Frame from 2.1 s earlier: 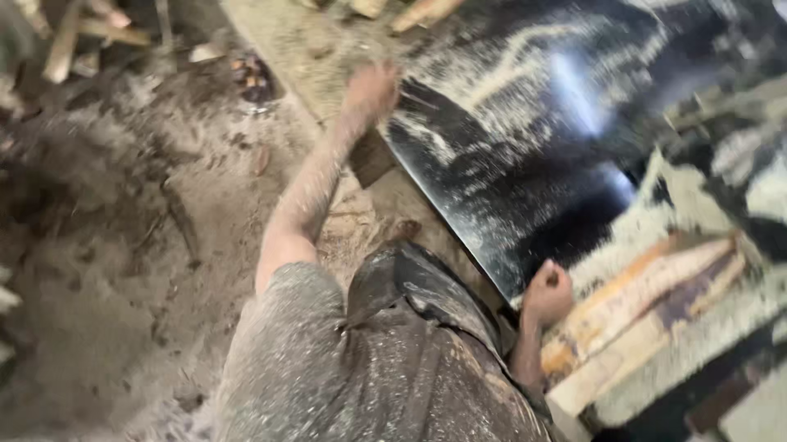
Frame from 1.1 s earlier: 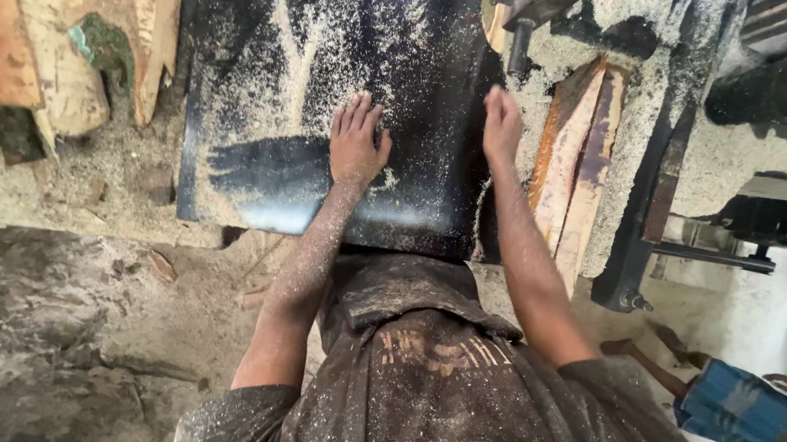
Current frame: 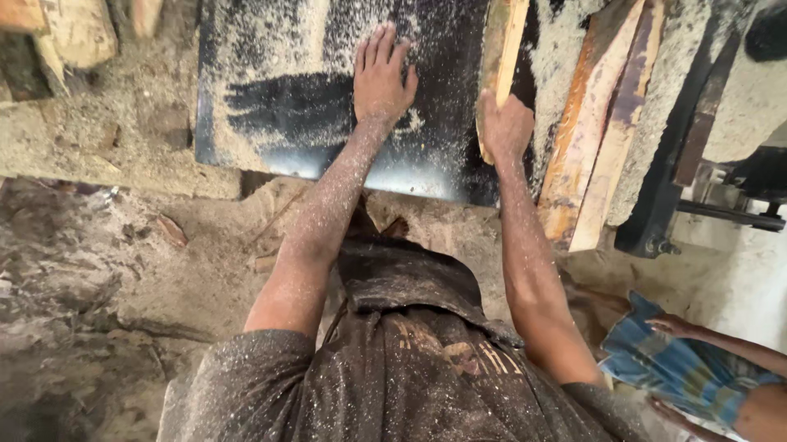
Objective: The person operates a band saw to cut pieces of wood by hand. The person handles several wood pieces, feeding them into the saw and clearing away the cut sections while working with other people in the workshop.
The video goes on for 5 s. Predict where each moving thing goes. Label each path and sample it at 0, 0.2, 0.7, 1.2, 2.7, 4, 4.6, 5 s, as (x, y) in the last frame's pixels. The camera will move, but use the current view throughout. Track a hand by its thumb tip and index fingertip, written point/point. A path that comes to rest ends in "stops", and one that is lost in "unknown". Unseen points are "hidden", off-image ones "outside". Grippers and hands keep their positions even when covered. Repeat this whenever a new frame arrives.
thin pale wood offcut: (493, 61) (480, 118) (415, 210) (101, 191) hidden hidden hidden hidden
mottled plank with pointed end: (513, 52) (501, 111) (450, 202) (465, 215) (621, 251) stops
wood slab with green bark end: hidden hidden hidden hidden (459, 44) (425, 129) (402, 172) (424, 171)
pale plank with speckled edge: hidden hidden hidden hidden hidden hidden (478, 215) (521, 225)
left hand: (409, 71)/(403, 44) (426, 103)/(416, 79) (437, 279)/(422, 242) (242, 238)/(215, 215) (458, 103)/(420, 72) (453, 181)/(416, 121) (422, 239)/(400, 198) (440, 243)/(438, 212)
right hand: (487, 92)/(497, 113) (469, 165)/(481, 184) (461, 296)/(454, 291) (448, 295)/(476, 271) (477, 104)/(486, 95) (422, 210)/(442, 191) (464, 268)/(482, 247) (472, 271)/(506, 247)

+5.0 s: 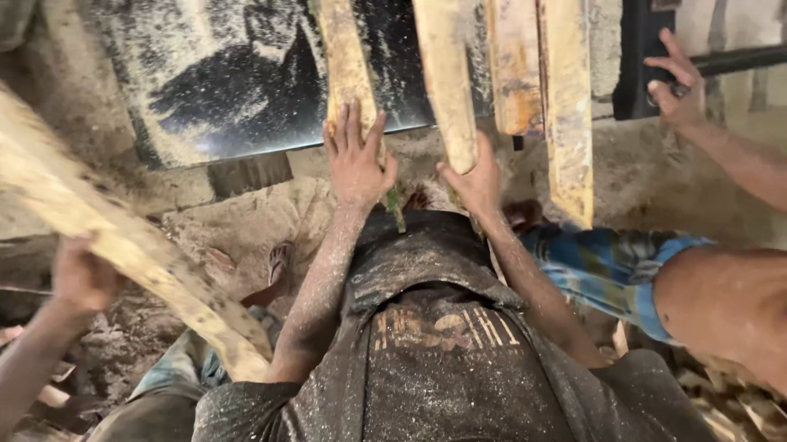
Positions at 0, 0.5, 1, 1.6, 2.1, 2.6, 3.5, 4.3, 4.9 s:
dark brown wooden stick: hidden hidden outside outside outside (563, 56) outside stops
wood slab with green bark end: (347, 68) (345, 57) (354, 23) outside outside (240, 11) (240, 11) (240, 11) hidden
pale plank with speckled edge: (445, 80) (594, 125) stops
narrow pale wood piece with bark edge: hidden hidden hidden hidden hidden hidden outside (395, 6) (410, 62)
left hand: (389, 144)/(378, 110) (392, 140)/(384, 107) (385, 117)/(376, 83) (383, 97)/(380, 63) outside (367, 126)/(358, 103) (405, 171)/(398, 155) (422, 3)/outside (423, 86)/(367, 46)
right hand: (437, 166)/(470, 129) (566, 42)/(582, 18) outside outside (464, 31)/outside (605, 129)/(604, 111) (570, 76)/(569, 65) outside (414, 86)/(413, 72)

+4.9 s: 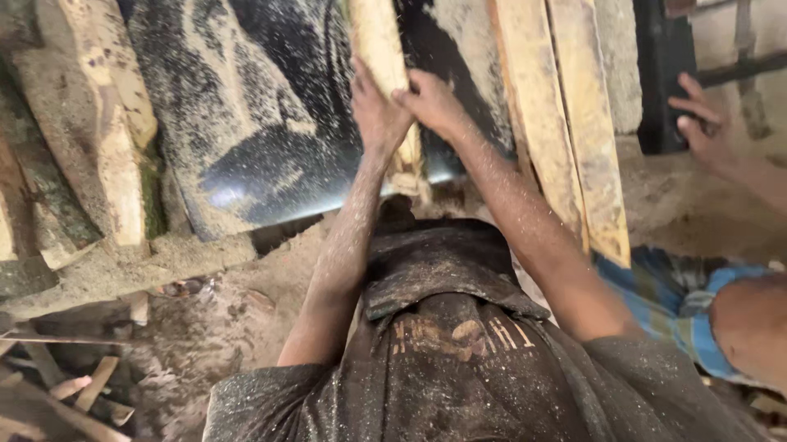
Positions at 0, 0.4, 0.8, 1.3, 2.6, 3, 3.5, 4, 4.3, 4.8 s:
wood slab with green bark end: hidden hidden hidden hidden outside outside outside (382, 73) (379, 29) outside
narrow pale wood piece with bark edge: (381, 61) (351, 107) (331, 62) outside stops
smooth pale plank: hidden (390, 121) (441, 91) (554, 96) (646, 52) stops
yellowish plank with green bark tip: hidden hidden hidden hidden hidden hidden hidden (437, 68) (430, 39) outside
left hand: (404, 93)/(349, 56) (413, 185)/(348, 159) (355, 82)/(312, 45) (355, 154)/(330, 134) outside (463, 6)/outside (437, 33)/outside (440, 169)/(372, 128) (448, 136)/(419, 89) (356, 15)/outside
right hand: (395, 93)/(395, 81) (412, 161)/(408, 146) (467, 200)/(512, 158) (534, 153)/(584, 112) (427, 21)/(430, 30) (436, 39)/(447, 42) (422, 74)/(425, 64) (477, 182)/(468, 176) (470, 169)/(512, 118) (564, 96)/(626, 51)

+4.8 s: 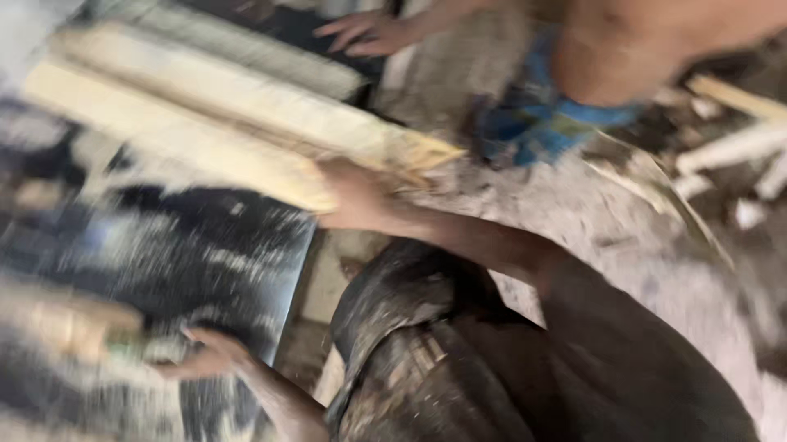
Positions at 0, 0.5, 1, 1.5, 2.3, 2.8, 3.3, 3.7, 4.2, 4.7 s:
wood slab with green bark end: (68, 322) (68, 322) (68, 322) (68, 322) (68, 322) hidden hidden hidden hidden (180, 208)
narrow pale wood piece with bark edge: outside outside outside (202, 210) (171, 208) (241, 288) (215, 303) (114, 335) (138, 335) (138, 335)
yellowish plank with green bark tip: (178, 135) (240, 148) (318, 152) stops
pale plank with tapered end: hidden hidden hidden hidden hidden hidden (274, 255) (291, 211) (298, 129) (276, 136)
left hand: (179, 326)/(141, 363) (238, 316)/(215, 324) (276, 310)/(248, 311) (296, 256)/(262, 256) (239, 213)/(184, 235) (305, 279)/(250, 304) (274, 290)/(224, 297) (184, 317)/(148, 331) (242, 313)/(224, 317) (243, 298)/(230, 299)
right hand: (321, 221)/(314, 163) (283, 204)/(262, 171) (322, 276)/(286, 248) (293, 261)/(269, 219) (249, 256)/(260, 244) (317, 315)/(316, 296) (355, 287)/(343, 237) (356, 254)/(346, 210) (332, 166)/(325, 114) (161, 220)/(173, 191)

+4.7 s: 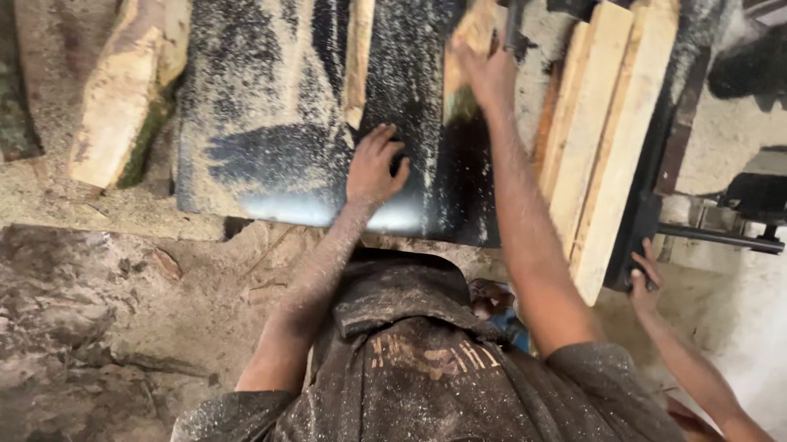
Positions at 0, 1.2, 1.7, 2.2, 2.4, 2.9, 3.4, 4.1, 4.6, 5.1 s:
wood slab with green bark end: (467, 55) (385, 167) (440, 172) hidden hidden hidden hidden hidden hidden hidden
narrow pale wood piece with bark edge: (358, 59) (358, 59) (358, 59) (358, 59) (358, 59) (446, 108) (448, 106) (391, 129) (289, 170) hidden
pale plank with rounded end: hidden (430, 178) (473, 194) (537, 200) (581, 209) (573, 205) stops
thin pale plank: hidden hidden hidden hidden hidden hidden hidden (438, 177) (528, 178) (747, 188)
left hand: (406, 160)/(399, 144) (405, 257)/(395, 217) (451, 323)/(463, 267) (159, 159)/(110, 132) (172, 164)/(132, 142) (363, 195)/(354, 191) (374, 187)/(366, 187) (424, 257)/(417, 225) (445, 258)/(441, 235) (460, 215)/(447, 177)
right hand: (465, 46)/(487, 46) (433, 215)/(443, 206) (465, 274)/(488, 252) (494, 265)/(524, 242) (541, 202)/(586, 187) (447, 142)/(466, 126) (436, 111)/(447, 130) (445, 250)/(440, 242) (478, 270)/(509, 243) (628, 211)/(679, 192)

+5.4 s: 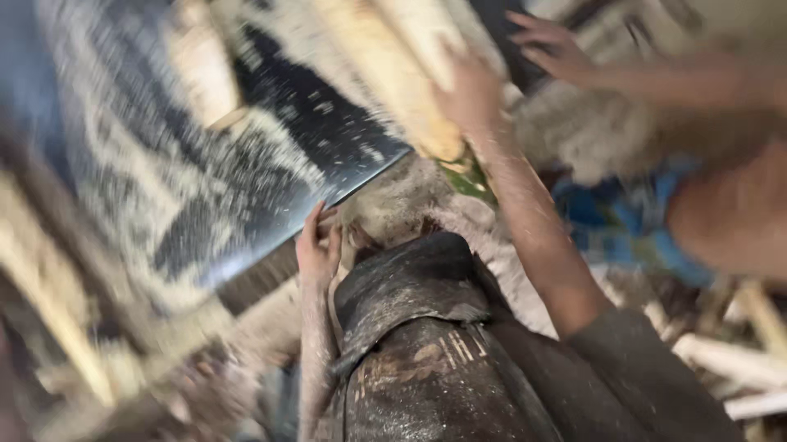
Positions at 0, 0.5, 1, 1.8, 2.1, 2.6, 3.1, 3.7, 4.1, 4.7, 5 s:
thin pale plank: (430, 37) outside stops
crooked wood slab with mossy bark: (203, 68) (210, 152) (245, 144) (214, 160) (183, 159) (109, 81) (160, 89) (160, 89) (160, 89) (160, 89) hidden
long pale plank: hidden (262, 120) (260, 101) (316, 116) (348, 86) (386, 64) (443, 6) (471, 29) stops
narrow board sawn into two strips: (49, 289) (49, 289) (49, 289) (49, 289) (49, 289) (49, 289) (49, 289) (49, 289) (335, 96) (311, 72) (303, 72)
left hand: (335, 227)/(320, 201) (306, 193)/(239, 184) (314, 166)/(245, 152) (345, 278)/(291, 258) (327, 249)/(271, 232) (221, 146)/(182, 137) (314, 184)/(289, 172) (321, 177)/(295, 173) (366, 138)/(320, 118) (365, 151)/(315, 129) (365, 171)/(315, 146)
right hand: (432, 84)/(442, 35) (346, 115)/(342, 112) (281, 124)/(294, 117) (396, 186)/(388, 173) (429, 194)/(450, 150) (446, 193)/(466, 147) (467, 88)/(483, 23) (424, 65)/(434, 10) (347, 113)/(354, 103) (348, 120)/(364, 114) (350, 136)/(365, 128)

